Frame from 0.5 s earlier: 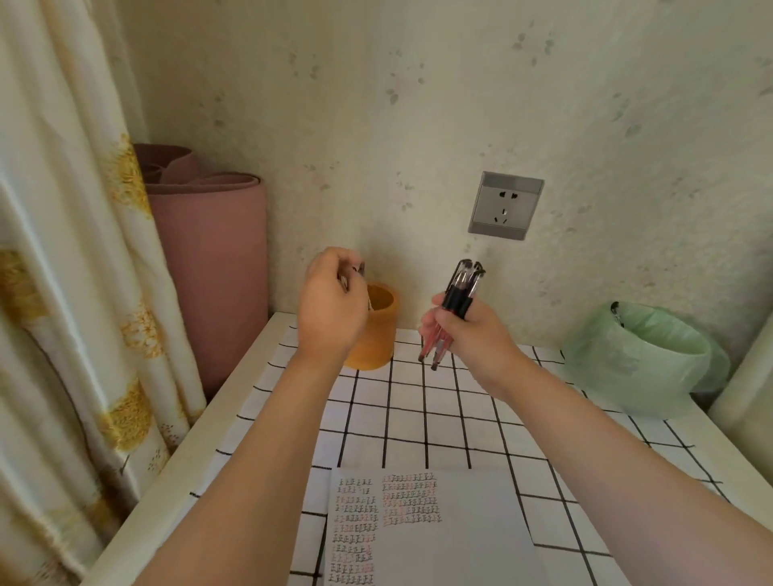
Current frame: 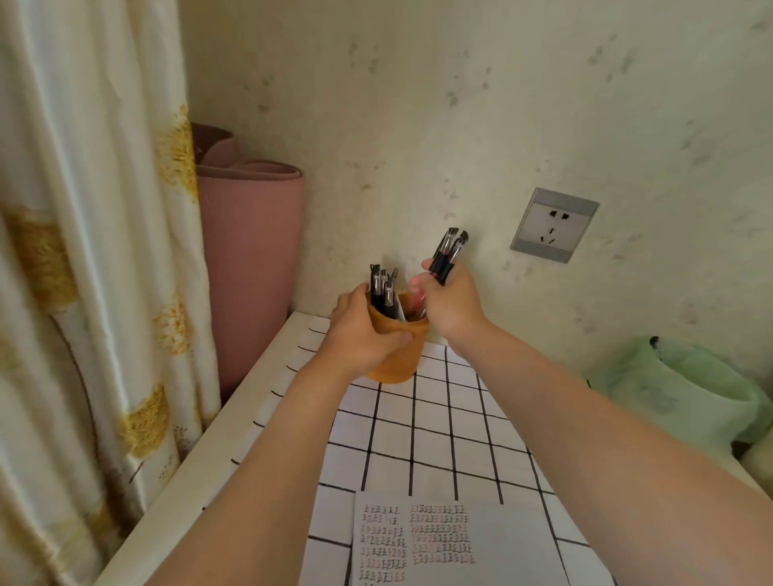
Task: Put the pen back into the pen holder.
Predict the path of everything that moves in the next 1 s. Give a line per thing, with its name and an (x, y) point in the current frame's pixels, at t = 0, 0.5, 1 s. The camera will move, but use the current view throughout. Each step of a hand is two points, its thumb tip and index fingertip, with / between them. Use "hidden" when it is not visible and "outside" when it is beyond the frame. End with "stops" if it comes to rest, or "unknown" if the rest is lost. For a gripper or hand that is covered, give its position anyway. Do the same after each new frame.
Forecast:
bunch of black and red pens: (440, 268) (413, 290) (417, 291)
right hand: (422, 273)/(423, 263) (403, 295)/(410, 296) (422, 310)/(411, 299)

